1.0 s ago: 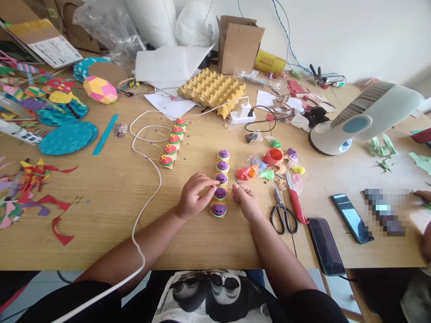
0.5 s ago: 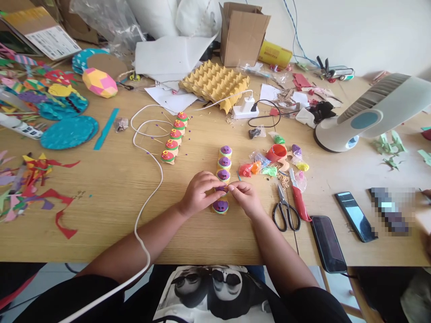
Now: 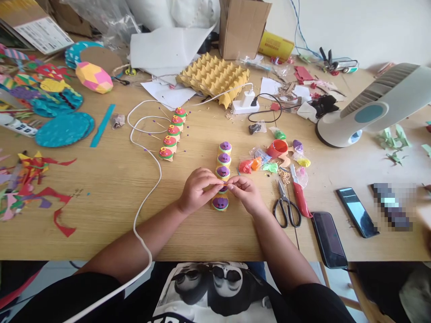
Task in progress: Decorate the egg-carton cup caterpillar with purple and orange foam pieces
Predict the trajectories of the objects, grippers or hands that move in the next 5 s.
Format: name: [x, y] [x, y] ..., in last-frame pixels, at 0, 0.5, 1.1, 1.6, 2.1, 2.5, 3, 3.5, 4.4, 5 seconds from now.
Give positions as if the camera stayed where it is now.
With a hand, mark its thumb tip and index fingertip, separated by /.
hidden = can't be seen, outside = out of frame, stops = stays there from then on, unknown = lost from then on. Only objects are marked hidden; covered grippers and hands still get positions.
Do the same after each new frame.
small orange foam strip: [226, 183] [227, 183] [225, 185] [225, 185] [226, 183] [226, 183] [225, 185] [225, 189] [223, 198] [222, 198]
left hand: [221, 186]/[224, 185] [226, 194]/[226, 184] [221, 186]/[222, 184] [222, 187]/[223, 186] [221, 185]/[224, 184] [221, 186]/[223, 187] [220, 187]/[224, 186] [222, 189]/[222, 189] [221, 199]/[220, 201] [220, 197]/[220, 200]
right hand: [228, 185]/[227, 185] [229, 182]/[228, 185] [226, 188]/[226, 184] [227, 186]/[227, 186] [231, 182]/[228, 186] [230, 183]/[229, 182] [230, 184]/[230, 186] [227, 189]/[228, 189] [222, 200]/[225, 202] [222, 201]/[225, 201]

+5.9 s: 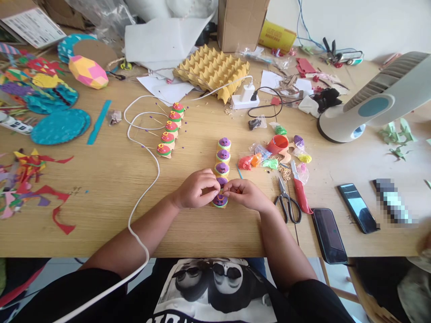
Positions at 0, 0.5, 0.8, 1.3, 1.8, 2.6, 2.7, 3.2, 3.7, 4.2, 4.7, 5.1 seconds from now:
right hand: [222, 196]/[225, 196] [222, 199]/[224, 198] [222, 199]/[224, 199] [223, 199]/[225, 197] [224, 199]/[225, 197] [235, 197]/[230, 200] [234, 197]/[229, 199] [232, 195]/[226, 197] [223, 196]/[226, 198] [223, 196]/[224, 198] [224, 192]/[228, 198] [225, 191]/[228, 199]

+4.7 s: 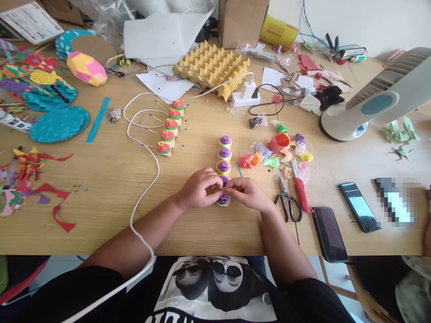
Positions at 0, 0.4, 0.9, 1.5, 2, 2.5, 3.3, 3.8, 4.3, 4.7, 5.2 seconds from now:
orange foam lump: hidden hidden hidden hidden hidden hidden hidden hidden hidden [237, 179] [221, 180]
left hand: [222, 191]/[219, 191] [221, 188]/[219, 188] [219, 182]/[221, 180] [218, 182]/[221, 180] [219, 183]/[221, 181] [221, 188]/[217, 190] [221, 187]/[217, 190] [220, 187]/[217, 189] [220, 187]/[217, 189] [219, 183]/[223, 180] [222, 183]/[222, 175]
right hand: [225, 190]/[228, 196] [225, 190]/[228, 197] [225, 195]/[218, 199] [227, 191]/[226, 200] [225, 192]/[228, 195] [221, 194]/[237, 195] [221, 192]/[233, 196] [221, 192]/[234, 195] [222, 191]/[235, 195] [255, 163]/[239, 173] [256, 172]/[224, 161]

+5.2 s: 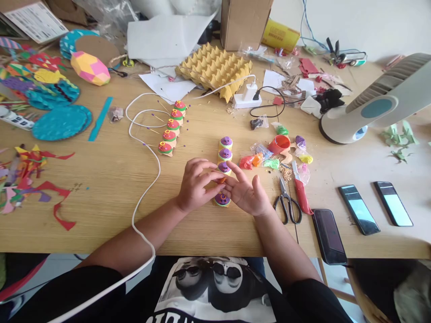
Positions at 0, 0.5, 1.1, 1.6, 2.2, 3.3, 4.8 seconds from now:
orange foam lump: [222, 180] [227, 185] [226, 176] [227, 186] [226, 185] [225, 184] [237, 181]
left hand: [222, 183]/[223, 175] [224, 187]/[223, 184] [224, 188]/[226, 180] [224, 187]/[223, 184] [225, 189]/[226, 186] [224, 188]/[228, 180] [223, 185]/[227, 175]
right hand: [257, 173]/[225, 162] [226, 190]/[224, 184] [227, 186]/[228, 173] [227, 189]/[226, 186] [226, 188]/[225, 189] [226, 186]/[226, 189] [236, 173]/[235, 183]

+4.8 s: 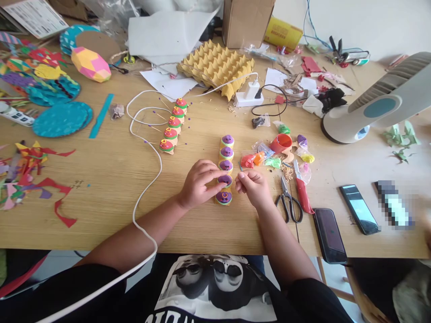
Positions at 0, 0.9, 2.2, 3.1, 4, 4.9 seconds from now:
small orange foam strip: [227, 174] [228, 180] [226, 182] [228, 183] stops
left hand: [225, 183]/[228, 173] [227, 188]/[229, 181] [225, 184]/[226, 183] [226, 188]/[230, 183] stops
right hand: [238, 172]/[236, 181] [228, 181]/[228, 192] [227, 184]/[228, 189] [227, 188]/[229, 188] [236, 175]/[232, 177] [226, 185]/[226, 185]

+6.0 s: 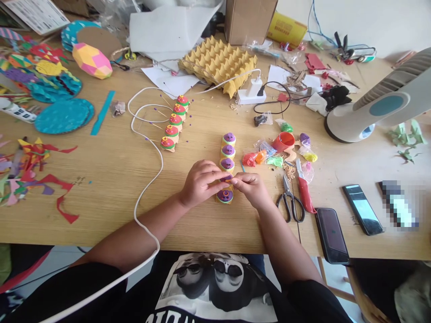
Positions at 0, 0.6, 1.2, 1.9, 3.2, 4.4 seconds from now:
left hand: [227, 184]/[231, 175] [226, 181]/[227, 179] [225, 179]/[225, 177] [225, 180]/[223, 179] [226, 181]/[223, 180] [226, 181]/[229, 174]
right hand: [230, 180]/[232, 189] [229, 182]/[227, 182] [229, 179]/[230, 180] [230, 177]/[229, 185] [228, 184]/[231, 181] [235, 176]/[234, 179]

